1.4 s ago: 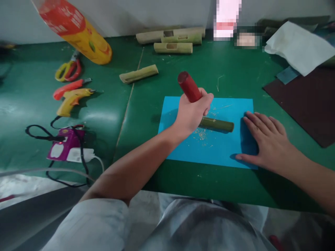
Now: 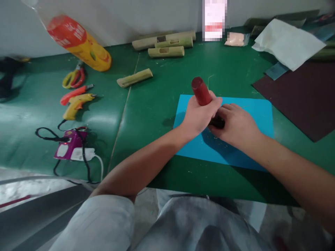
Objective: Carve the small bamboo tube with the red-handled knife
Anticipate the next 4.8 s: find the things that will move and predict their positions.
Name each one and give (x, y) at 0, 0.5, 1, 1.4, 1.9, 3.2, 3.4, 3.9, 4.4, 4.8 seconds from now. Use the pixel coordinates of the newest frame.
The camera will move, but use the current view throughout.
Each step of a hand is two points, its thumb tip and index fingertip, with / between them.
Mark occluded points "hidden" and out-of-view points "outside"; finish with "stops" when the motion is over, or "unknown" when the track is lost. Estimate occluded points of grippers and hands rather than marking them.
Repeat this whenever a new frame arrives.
red-handled carving knife: (203, 96) (209, 106) (204, 114) (202, 105) (204, 100) (206, 98) (213, 100) (203, 92) (205, 94) (202, 92)
small green bamboo tube: (215, 121) (219, 125) (222, 127) (218, 125) (217, 124) (219, 124) (222, 125) (218, 122) (217, 123) (215, 122)
left hand: (221, 98)/(211, 108) (229, 108)/(215, 114) (228, 110)/(214, 118) (237, 99)/(212, 114) (233, 98)/(212, 112) (227, 99)/(214, 112) (230, 105)/(214, 113) (220, 96)/(209, 111) (231, 95)/(213, 111) (225, 94)/(213, 109)

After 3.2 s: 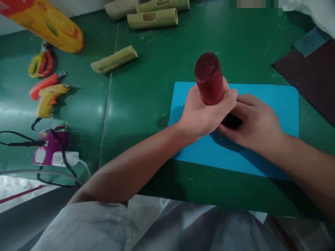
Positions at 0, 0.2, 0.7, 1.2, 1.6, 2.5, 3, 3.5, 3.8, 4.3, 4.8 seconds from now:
red-handled carving knife: (211, 86) (221, 90) (207, 77) (209, 81) (205, 77) (197, 68) (217, 83) (208, 78) (218, 94) (202, 76) (210, 73)
small green bamboo tube: (227, 120) (230, 122) (225, 117) (224, 119) (221, 118) (214, 118) (227, 120) (222, 118) (229, 122) (217, 117) (215, 120)
left hand: (242, 87)/(222, 107) (245, 96)/(222, 109) (232, 83)/(216, 106) (251, 81)/(222, 106) (240, 80)/(221, 103) (241, 68)/(209, 101) (245, 88)/(219, 108) (236, 86)/(220, 105) (246, 94)/(223, 112) (241, 82)/(215, 105) (247, 84)/(209, 108)

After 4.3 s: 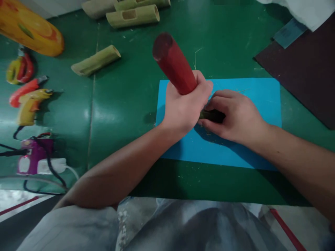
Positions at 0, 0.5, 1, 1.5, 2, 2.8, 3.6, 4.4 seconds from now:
red-handled carving knife: (179, 72) (186, 68) (181, 71) (188, 72) (186, 76) hidden (136, 40) (189, 67)
small green bamboo tube: (204, 114) (202, 117) (203, 116) (204, 117) (207, 116) (202, 103) (200, 108) (180, 143)
left hand: (219, 76)/(197, 100) (224, 78)/(190, 104) (218, 79)/(198, 100) (223, 86)/(197, 108) (224, 77)/(198, 103) unknown
right hand: (200, 120)/(207, 119) (199, 122)/(204, 120) (199, 122)/(206, 120) (200, 122)/(202, 120) (200, 121)/(205, 120) (203, 114)/(211, 105) (219, 92)/(218, 79) (209, 113)/(211, 96)

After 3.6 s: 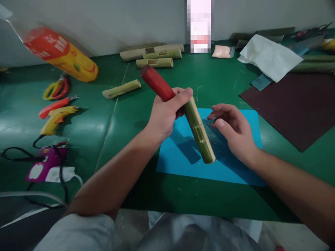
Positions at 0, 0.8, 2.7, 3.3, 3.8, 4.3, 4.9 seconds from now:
red-handled carving knife: (163, 90) (193, 105) (145, 75) (178, 110) (184, 111) (187, 113) (182, 118)
small green bamboo tube: (199, 130) (184, 155) (220, 119) (209, 120) (201, 129) (204, 130) (200, 132)
left hand: (197, 85)/(188, 105) (221, 116)/(202, 127) (171, 55)/(179, 95) (215, 101)/(202, 118) (212, 106)/(204, 118) (207, 118)/(205, 121) (201, 119)/(200, 124)
right hand: (212, 121)/(213, 110) (205, 134)/(207, 123) (235, 123)/(255, 106) (216, 121)/(220, 106) (206, 135)/(204, 127) (203, 134)/(204, 129) (200, 135)/(204, 132)

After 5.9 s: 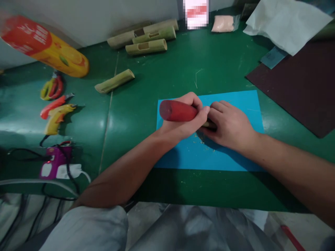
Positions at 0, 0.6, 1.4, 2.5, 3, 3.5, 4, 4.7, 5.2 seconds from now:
red-handled carving knife: (184, 113) (183, 116) (180, 110) (185, 106) (187, 100) (182, 99) (180, 107) (195, 108) (208, 109)
left hand: (210, 108)/(199, 114) (203, 109)/(197, 120) (205, 105)/(198, 117) (206, 106)/(199, 116) (207, 102)/(198, 114) (205, 106)/(197, 117) (206, 106)/(197, 119) unknown
right hand: (200, 125)/(205, 123) (200, 124)/(205, 124) (202, 124)/(205, 122) (201, 124)/(210, 125) (202, 124)/(211, 125) (200, 124)/(211, 125) (201, 124)/(208, 124) (205, 123)/(203, 99) (189, 114)/(187, 107)

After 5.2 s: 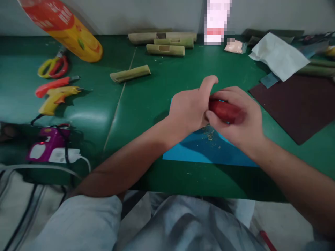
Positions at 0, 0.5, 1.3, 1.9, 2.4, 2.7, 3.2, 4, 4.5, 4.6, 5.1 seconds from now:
red-handled carving knife: (222, 110) (248, 105) (248, 110) (247, 107) (247, 103) (245, 104) (239, 103) (244, 102) (243, 101) (244, 100) (238, 100)
left hand: (207, 113)/(213, 83) (209, 128)/(205, 121) (206, 127)/(208, 122) (205, 127)/(208, 121) (212, 129)/(210, 123) (212, 127)/(210, 124) (217, 129)/(209, 120) stops
right hand: (211, 111)/(211, 105) (227, 97)/(236, 98) (219, 103)/(220, 100) (214, 100)/(224, 111) (219, 108)/(223, 115) (218, 107)/(222, 114) (212, 105)/(219, 113) (216, 104)/(221, 114) (217, 104)/(217, 112) (219, 105)/(216, 110) (209, 104)/(214, 110)

